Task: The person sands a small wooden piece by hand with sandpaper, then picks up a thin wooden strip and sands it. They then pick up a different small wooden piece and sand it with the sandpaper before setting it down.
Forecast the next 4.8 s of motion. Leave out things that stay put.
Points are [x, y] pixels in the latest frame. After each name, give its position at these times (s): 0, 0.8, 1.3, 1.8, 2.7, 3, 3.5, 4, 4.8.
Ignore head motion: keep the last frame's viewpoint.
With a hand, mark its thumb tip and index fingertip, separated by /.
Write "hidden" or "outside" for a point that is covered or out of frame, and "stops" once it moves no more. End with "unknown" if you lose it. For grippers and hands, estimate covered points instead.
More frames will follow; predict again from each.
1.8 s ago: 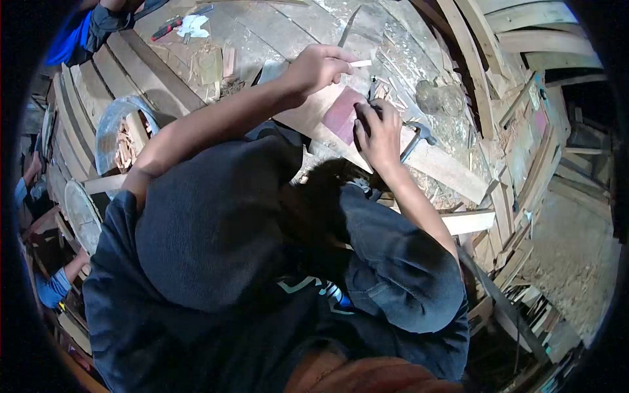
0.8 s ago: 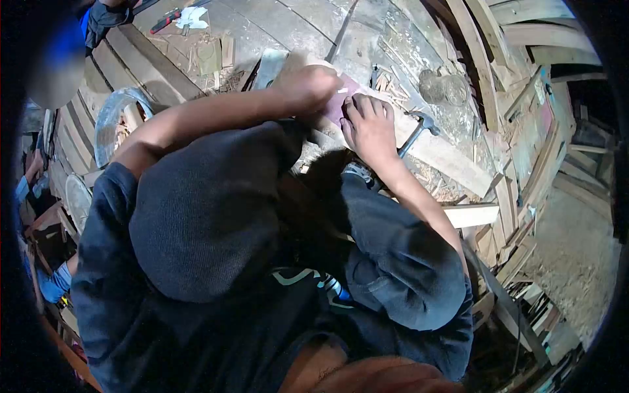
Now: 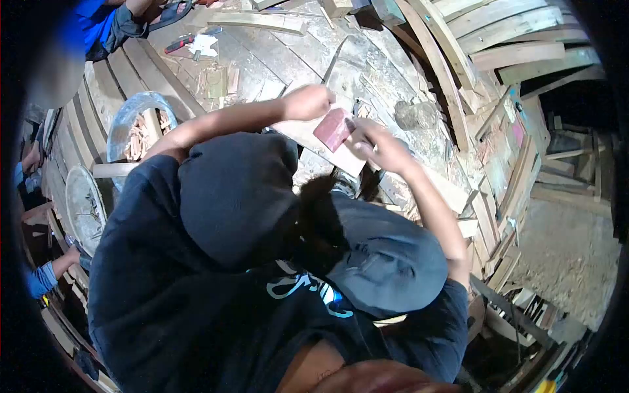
reddish sandpaper piece: [332, 130] [344, 147] [344, 147] [344, 147] [344, 147] [344, 147] [344, 147] [344, 147] [359, 129]
left hand: [325, 105]/[328, 101] [264, 58]/[267, 40] [263, 123]/[271, 104] [298, 110]/[300, 94] [315, 94]/[311, 74] unknown
right hand: [360, 145]/[358, 122] [308, 172]/[315, 179] [324, 148]/[321, 156] [326, 143]/[325, 144] [378, 164]/[369, 167] unknown

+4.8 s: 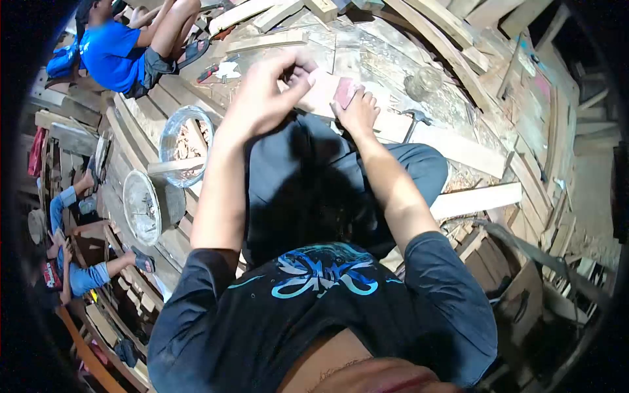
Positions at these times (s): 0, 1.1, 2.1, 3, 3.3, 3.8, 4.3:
reddish sandpaper piece: [346, 93] [345, 92] [338, 89] [359, 93] [360, 102] stops
left hand: [311, 80]/[313, 70] [345, 92]/[345, 87] [343, 100]/[341, 94] [350, 102]/[346, 103] [352, 99]/[349, 98] [352, 104]/[346, 101] [354, 91]/[351, 89]
right hand: [337, 104]/[363, 89] [353, 110]/[354, 100] [352, 113]/[352, 102] [360, 109]/[359, 103] stops

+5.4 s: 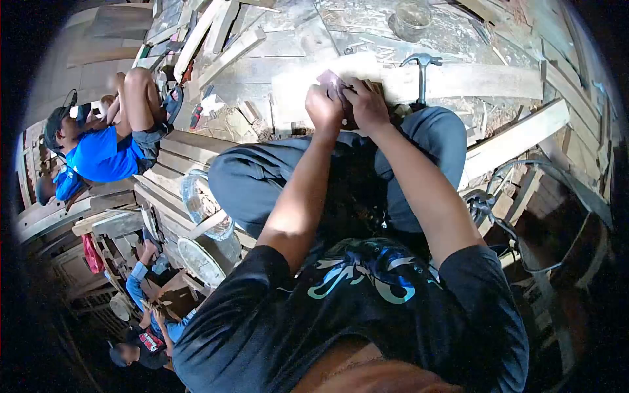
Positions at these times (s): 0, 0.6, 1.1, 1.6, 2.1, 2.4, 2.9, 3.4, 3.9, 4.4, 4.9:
small thin wooden peg: hidden hidden hidden hidden hidden [321, 85] [311, 104] [312, 96] [317, 89] hidden hidden
reddish sandpaper piece: [332, 84] [334, 87] [333, 89] [340, 90] [345, 91] [336, 96] [323, 112] [323, 112] [329, 91] [333, 92] [340, 100]
left hand: [330, 86]/[326, 85] [334, 86]/[331, 85] [334, 97]/[330, 95] [332, 86]/[330, 82] [331, 73]/[327, 70] [310, 80]/[318, 76] [299, 104]/[310, 102] [300, 103]/[309, 96] [317, 98]/[318, 95] [333, 101]/[333, 95] [334, 98]/[332, 95]
right hand: [349, 98]/[344, 91] [349, 97]/[344, 91] [345, 100]/[343, 92] [344, 97]/[346, 92] [349, 94]/[349, 91] [344, 99]/[341, 91] [314, 94]/[310, 90] [323, 101]/[317, 92] [348, 103]/[345, 89] [353, 104]/[344, 93] [354, 102]/[346, 94]

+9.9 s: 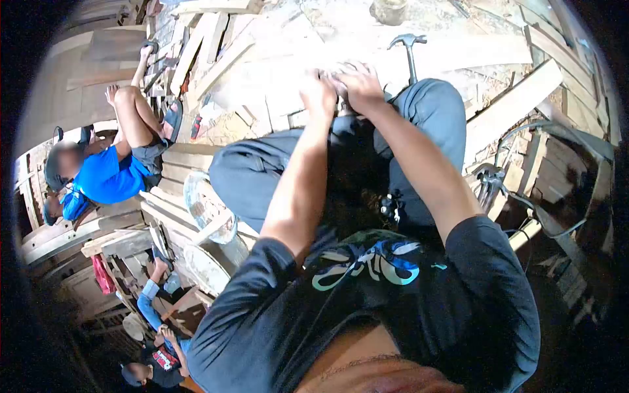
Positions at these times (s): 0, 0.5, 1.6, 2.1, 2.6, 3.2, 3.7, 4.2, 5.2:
small thin wooden peg: hidden hidden hidden [322, 71] hidden hidden hidden hidden [228, 105]
reddish sandpaper piece: [334, 81] [334, 84] [327, 78] [320, 72] [326, 78] [324, 74] [333, 83] [327, 84] [318, 82]
left hand: [323, 75]/[320, 72] [325, 82]/[320, 79] [325, 83]/[322, 83] [327, 80]/[323, 79] [325, 78]/[322, 78] [325, 76]/[322, 74] [324, 79]/[321, 78] [321, 99]/[321, 98] [211, 106]/[217, 102]
right hand: [338, 84]/[334, 73] [338, 81]/[335, 75] [336, 85]/[334, 76] [339, 80]/[334, 73] [337, 85]/[335, 75] [340, 83]/[333, 75] [338, 86]/[335, 79] [338, 88]/[334, 76] [238, 106]/[241, 105]

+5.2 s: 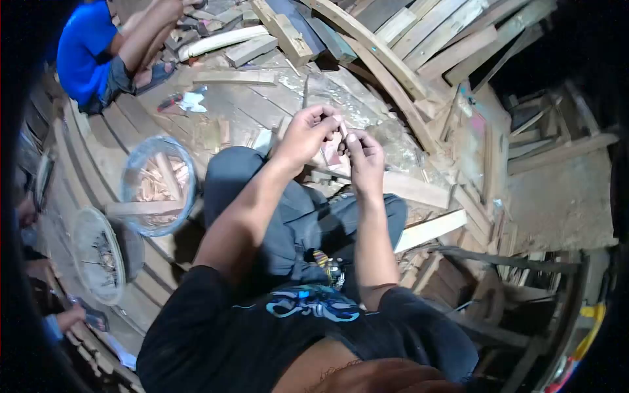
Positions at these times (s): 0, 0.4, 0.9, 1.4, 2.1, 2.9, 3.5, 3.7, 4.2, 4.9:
small thin wooden peg: [343, 129] [339, 134] [341, 143] [350, 142] [337, 127] [330, 154] stops
left hand: [338, 119]/[341, 120] [327, 113]/[334, 119] [334, 119]/[339, 130] [351, 136]/[349, 146] [333, 128]/[335, 122] [325, 159]/[324, 159] [327, 157]/[326, 154] [328, 150]/[327, 146] [328, 154]/[327, 152] [326, 156]/[325, 153]
right hand: [349, 135]/[342, 135] [349, 140]/[339, 141] [343, 153]/[334, 154] [349, 148]/[337, 157] [334, 162]/[335, 153] [332, 167]/[332, 159] stops

